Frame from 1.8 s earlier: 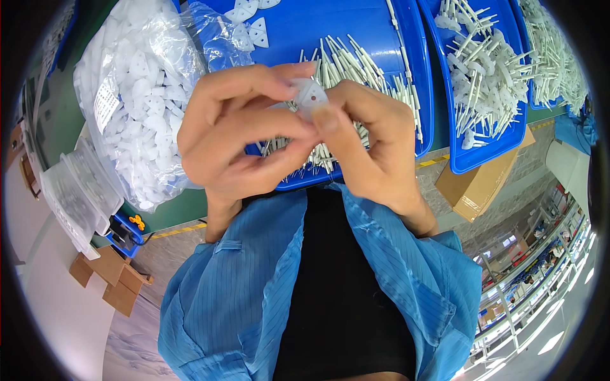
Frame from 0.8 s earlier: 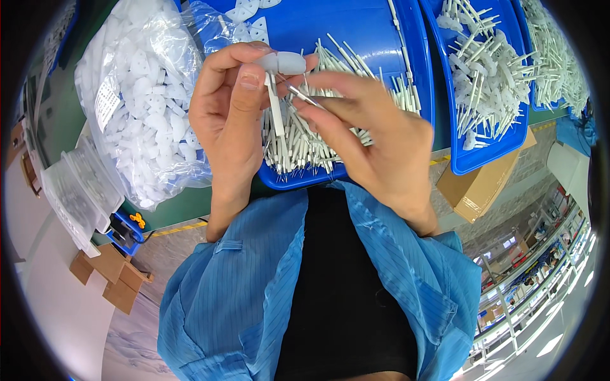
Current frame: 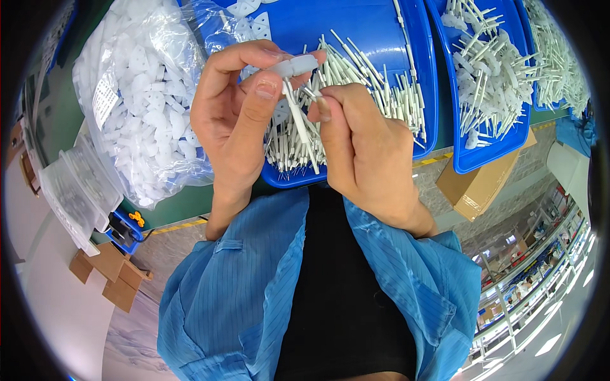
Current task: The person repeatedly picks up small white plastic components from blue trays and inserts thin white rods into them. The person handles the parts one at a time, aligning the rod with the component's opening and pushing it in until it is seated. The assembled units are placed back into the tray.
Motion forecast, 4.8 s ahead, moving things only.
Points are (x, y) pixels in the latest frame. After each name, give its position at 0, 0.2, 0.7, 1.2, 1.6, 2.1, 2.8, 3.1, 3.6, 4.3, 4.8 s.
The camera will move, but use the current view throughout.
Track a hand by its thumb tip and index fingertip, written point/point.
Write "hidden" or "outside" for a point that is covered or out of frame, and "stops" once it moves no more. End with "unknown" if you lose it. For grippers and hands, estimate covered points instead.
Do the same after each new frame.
white half-round plastic component: (294, 66) (293, 68) (310, 83) (310, 91) (319, 97) (321, 113) (296, 66) (295, 60) (299, 60) (325, 77) (313, 95)
thin white rod: (299, 124) (292, 124) (316, 137) (305, 154) (310, 162) (302, 143) (291, 118) (288, 119) (295, 118) (304, 138) (311, 154)
thin white rod: (315, 96) (324, 94) (323, 100) (322, 109) hidden hidden (303, 111) (300, 107) (306, 110) (331, 119) (317, 156)
thin white rod: hidden hidden hidden hidden hidden hidden (356, 57) (408, 80) (335, 88) (345, 88) (333, 103)
left hand: (264, 77)/(269, 55) (270, 77)/(273, 55) (299, 107)/(279, 76) (296, 112)/(276, 82) (314, 123)/(290, 90) (326, 146)/(308, 87) (277, 85)/(267, 58) (272, 74)/(274, 52) (266, 74)/(273, 51) (303, 94)/(297, 60) (308, 114)/(292, 82)
right hand: (320, 108)/(326, 103) (325, 105)/(332, 104) (320, 111)/(323, 100) (310, 122)/(318, 105) (324, 124)/(333, 105) (328, 126)/(335, 109) (361, 64)/(374, 63) (376, 81)/(384, 71) (325, 100)/(333, 84) (335, 105)/(338, 98) (323, 121)/(323, 115)

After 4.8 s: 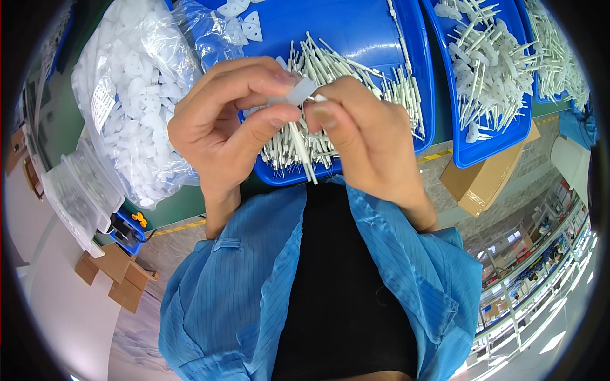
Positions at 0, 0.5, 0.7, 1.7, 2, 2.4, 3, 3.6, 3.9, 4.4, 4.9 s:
white half-round plastic component: (298, 91) (310, 119) (306, 124) (301, 104) (294, 108) (549, 74) hidden hidden hidden hidden hidden
white half-round plastic component: hidden (241, 70) (241, 70) (241, 70) (241, 70) (241, 70) (239, 48) (238, 33) (231, 60) (260, 57) (266, 63)
thin white rod: (304, 152) (320, 159) (323, 159) hidden hidden hidden hidden hidden hidden hidden hidden
thin white rod: (320, 98) (327, 125) (327, 126) hidden hidden hidden hidden hidden hidden hidden hidden
thin white rod: hidden hidden hidden hidden hidden hidden hidden hidden (321, 78) (289, 88) (289, 81)
left hand: (294, 110)/(277, 79) (314, 145)/(282, 107) (319, 146)/(280, 100) (315, 118)/(292, 91) (325, 125)/(294, 97) (207, 77)/(169, 50) (255, 84)/(239, 61) (248, 47)/(229, 38) (238, 65)/(231, 44) (260, 73)/(245, 43) (260, 82)/(248, 58)
right hand: (310, 117)/(311, 111) (301, 128)/(310, 107) (298, 138)/(309, 114) (319, 114)/(313, 90) (307, 107)/(309, 77) (562, 91)/(557, 76) (304, 88)/(315, 76) (323, 67)/(299, 52) (343, 69)/(337, 60) (285, 108)/(292, 78) (281, 98)/(297, 88)

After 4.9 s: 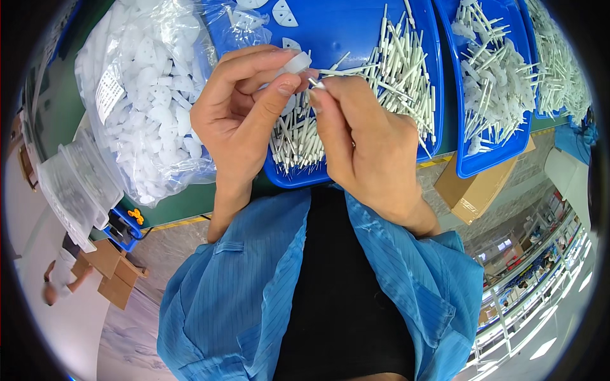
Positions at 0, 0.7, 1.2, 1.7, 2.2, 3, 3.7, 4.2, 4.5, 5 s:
white half-round plastic component: (295, 65) (289, 62) (288, 63) (292, 71) (308, 101) (322, 120) (317, 116) (278, 94) (255, 61) (285, 72)
thin white rod: (319, 86) (312, 94) (314, 92) (310, 98) (324, 110) hidden hidden hidden (253, 121) (285, 133)
thin white rod: hidden hidden hidden hidden hidden hidden hidden (323, 70) (331, 80) (331, 100)
left hand: (289, 83)/(280, 57) (275, 80)/(264, 58) (274, 82)/(265, 56) (277, 87)/(267, 60) (299, 111)/(281, 90) (338, 155)/(315, 103) (312, 142)/(303, 146) (286, 122)/(250, 82) (221, 77)/(233, 52) (258, 84)/(258, 60)
right hand: (309, 102)/(326, 93) (302, 106)/(324, 112) (309, 108)/(318, 101) (310, 116)/(315, 111) (311, 134)/(307, 118) (330, 143)/(329, 119) (314, 156)/(318, 136) (330, 80)/(329, 66) (330, 101)/(330, 81) (312, 112)/(324, 106)

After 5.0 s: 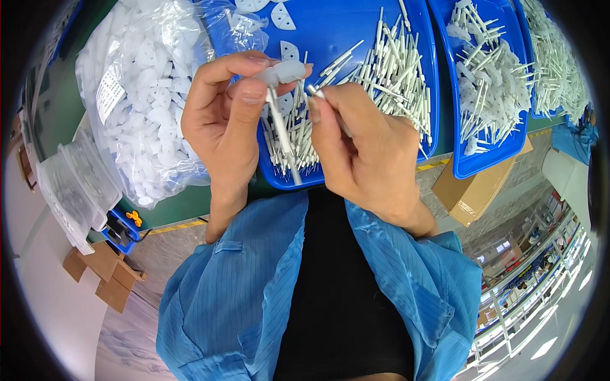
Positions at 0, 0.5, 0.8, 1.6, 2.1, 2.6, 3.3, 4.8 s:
white half-round plastic component: (281, 73) (290, 91) (295, 93) (319, 111) (268, 82) (283, 67) (299, 82) (313, 120)
thin white rod: (282, 133) (290, 141) (294, 146) (285, 138) (279, 132) (280, 119) (305, 123) hidden
thin white rod: (326, 101) (311, 97) (310, 103) (296, 115) (287, 123) (293, 111) (311, 123) hidden
thin white rod: hidden hidden hidden hidden (332, 72) (321, 82) (319, 97) hidden
left hand: (256, 86)/(255, 63) (290, 109)/(269, 78) (291, 118)/(269, 85) (320, 141)/(306, 116) (256, 99)/(233, 61) (257, 80)/(258, 57) (283, 105)/(271, 72) (325, 139)/(304, 127)
right hand: (308, 113)/(320, 107) (308, 115)/(312, 104) (301, 122)/(301, 111) (316, 135)/(322, 113) (347, 81)/(344, 68) (317, 101)/(325, 90) (314, 113)/(320, 105) (327, 136)/(329, 111)

